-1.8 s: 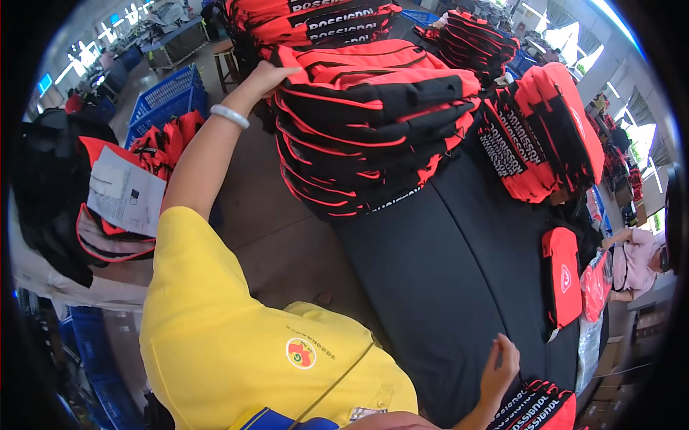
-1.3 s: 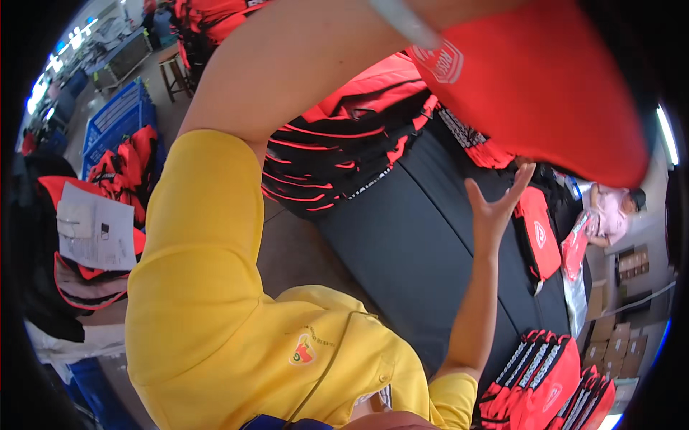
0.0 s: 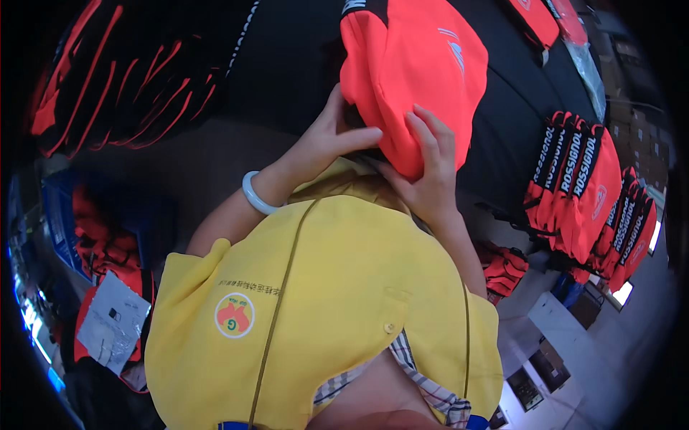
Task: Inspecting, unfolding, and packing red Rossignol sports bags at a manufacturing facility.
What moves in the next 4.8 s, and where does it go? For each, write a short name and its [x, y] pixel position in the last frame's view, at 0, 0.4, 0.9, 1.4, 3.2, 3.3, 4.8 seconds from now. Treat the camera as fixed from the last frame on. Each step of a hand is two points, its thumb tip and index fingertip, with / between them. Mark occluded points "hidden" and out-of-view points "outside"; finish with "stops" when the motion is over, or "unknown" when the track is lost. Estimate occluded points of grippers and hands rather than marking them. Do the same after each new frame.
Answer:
red and black Rossignol bag: [415, 75] [436, 88] [466, 89] [502, 126] [406, 95] [406, 96] [410, 124]
left hand: [368, 114]/[366, 77] [402, 100]/[382, 58] [406, 69]/[408, 60] [435, 180]/[444, 179] [341, 96]/[372, 103] [344, 98]/[375, 106] [245, 124]/[262, 121]
right hand: [395, 157]/[420, 114] [449, 153]/[459, 129] [461, 184]/[454, 183] [457, 180]/[462, 197] [398, 189]/[397, 179] [399, 191]/[399, 181] [461, 180]/[430, 151]

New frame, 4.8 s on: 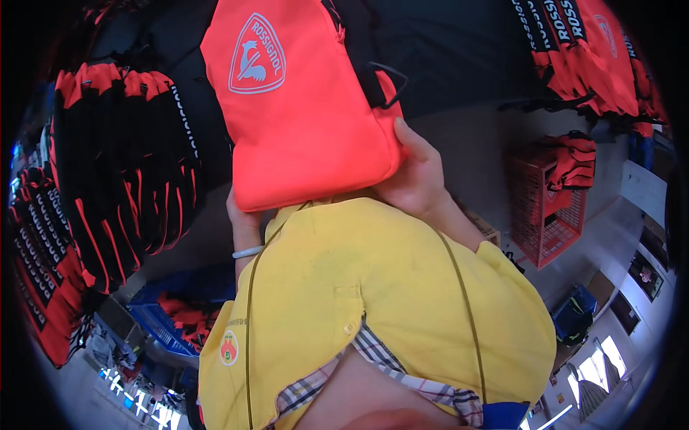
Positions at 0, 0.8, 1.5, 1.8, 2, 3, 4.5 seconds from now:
red and black Rossignol bag: [307, 102] [304, 58] [302, 33] [292, 34] [296, 40] [218, 39] [294, 97]
left hand: [236, 178]/[249, 166] [233, 177]/[221, 158] [233, 61]/[244, 77] [245, 96]/[238, 92] [262, 115]/[259, 110] [89, 110]/[99, 96] [251, 173]/[236, 185]
right hand: [406, 110]/[353, 106] outside [341, 19]/[351, 29] [344, 22]/[353, 20] [338, 16]/[335, 6] [348, 44]/[340, 12] [421, 85]/[413, 79]

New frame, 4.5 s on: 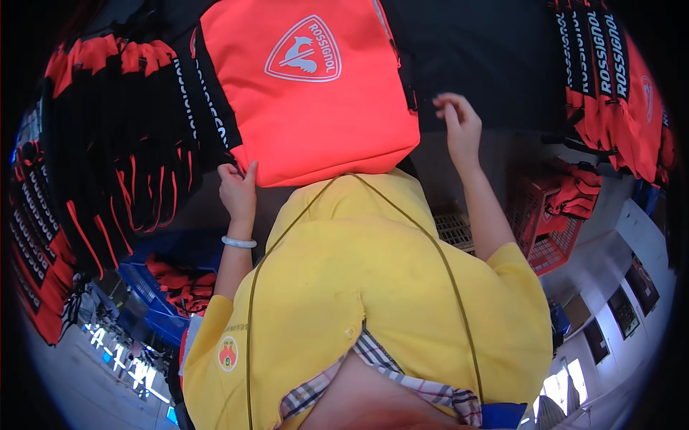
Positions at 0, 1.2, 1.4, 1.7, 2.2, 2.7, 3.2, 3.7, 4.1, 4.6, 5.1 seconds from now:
red and black Rossignol bag: [307, 86] [248, 78] [198, 99] [220, 121] [220, 154] [204, 183] [212, 175] [215, 161] [228, 151] [233, 146] [214, 163]
small black thread snips: hidden hidden hidden hidden hidden hidden hidden hidden hidden [442, 170] [340, 173]
left hand: [251, 163]/[235, 172] [251, 126]/[246, 143] [248, 170]/[244, 187] [233, 218]/[231, 246] [241, 223]/[180, 192] [217, 244]/[210, 208] [254, 209]/[243, 194] [277, 190]/[273, 172] [264, 146]/[252, 133] [266, 153]/[253, 140] [271, 169]/[257, 158]
right hand: [446, 104]/[439, 96] [369, 170]/[380, 165] [251, 156]/[239, 144] [231, 69]/[224, 57] [332, 204]/[316, 201] [295, 187]/[280, 175] [279, 165]/[262, 172] [292, 162]/[283, 141] [414, 223]/[396, 201] [437, 177]/[440, 167] [325, 182]/[343, 167]

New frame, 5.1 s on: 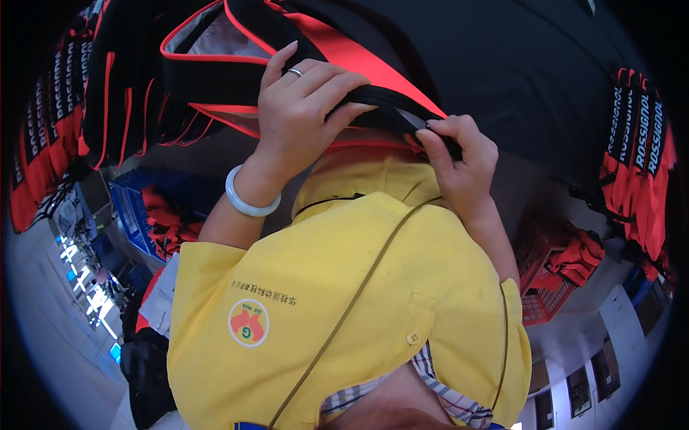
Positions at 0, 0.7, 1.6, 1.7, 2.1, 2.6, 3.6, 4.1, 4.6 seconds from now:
red and black Rossignol bag: [307, 70] [293, 77] [300, 76] [301, 77] [316, 77] [317, 85] [316, 123] [322, 106] [330, 91]
small black thread snips: [431, 131] [405, 116] [415, 120] [452, 111] [447, 113] [444, 113] [452, 182] [487, 170] hidden
left hand: [363, 101]/[358, 82] [362, 111]/[363, 91] [363, 109]/[364, 91] [363, 109]/[367, 89] [349, 93]/[355, 80] [349, 109]/[351, 93] [256, 144]/[256, 143] [294, 133]/[289, 113] [310, 141]/[307, 121]
right hand: [412, 135]/[434, 127] [394, 125]/[417, 115] [399, 128]/[424, 121] [427, 112]/[443, 107] [416, 115]/[417, 104] [417, 110]/[413, 103] [427, 185]/[437, 165] [464, 166]/[473, 158] [497, 189]/[506, 172]

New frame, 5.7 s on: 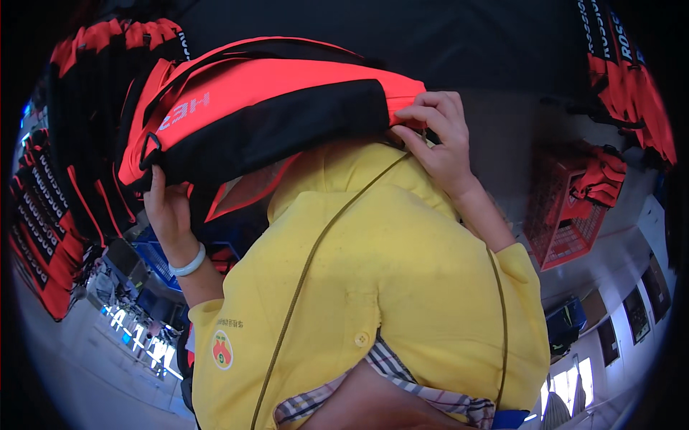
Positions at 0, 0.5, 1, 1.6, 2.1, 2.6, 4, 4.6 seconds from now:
red and black Rossignol bag: [274, 118] [267, 122] [257, 125] [256, 126] [256, 128] [254, 129] [248, 125] [243, 113]
small black thread snips: hidden hidden [396, 129] [427, 146] [405, 137] [402, 132] [386, 121] [388, 112]
left hand: [150, 173]/[156, 155] [148, 164]/[154, 145] [137, 158]/[145, 140] [133, 151]/[143, 131] [135, 154]/[144, 134] [136, 151]/[144, 134] [132, 148]/[138, 132] [125, 140]/[132, 124]
right hand: [398, 128]/[405, 117] [396, 103]/[403, 101] [407, 142]/[416, 128] [417, 145]/[432, 135] [392, 142]/[404, 130] [388, 141]/[399, 128] [388, 126]/[393, 115] [386, 119]/[395, 108]

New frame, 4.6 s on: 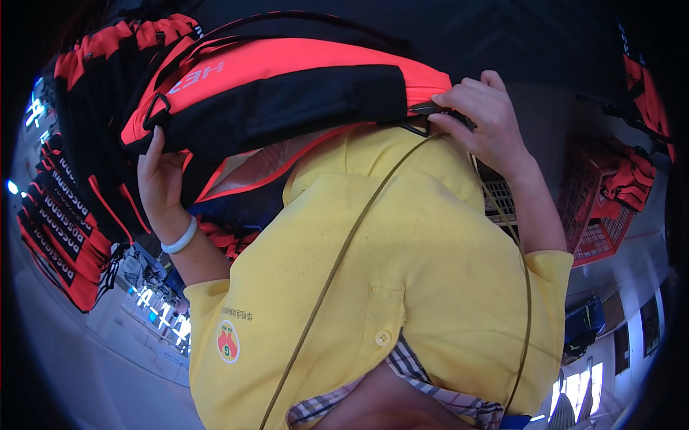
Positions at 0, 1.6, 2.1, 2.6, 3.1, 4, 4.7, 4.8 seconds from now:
red and black Rossignol bag: [280, 104] [283, 117] [281, 115] [280, 113] [265, 76] [254, 84] [252, 108] [255, 107]
small black thread snips: [438, 110] [429, 127] [430, 129] [432, 125] [443, 92] [413, 118] [381, 141] [381, 142]
left hand: [153, 138]/[159, 120] [163, 147]/[168, 131] [163, 145]/[167, 128] [161, 143]/[166, 128] [94, 112]/[85, 102] [287, 83]/[312, 76] [292, 118]/[325, 123] [294, 118]/[328, 126]
right hand: [436, 117]/[445, 107] [426, 132]/[437, 126] [426, 134]/[435, 125] [426, 135]/[434, 121] [414, 91]/[413, 71] [405, 135]/[414, 112] [381, 155]/[385, 140] [383, 156]/[388, 141]

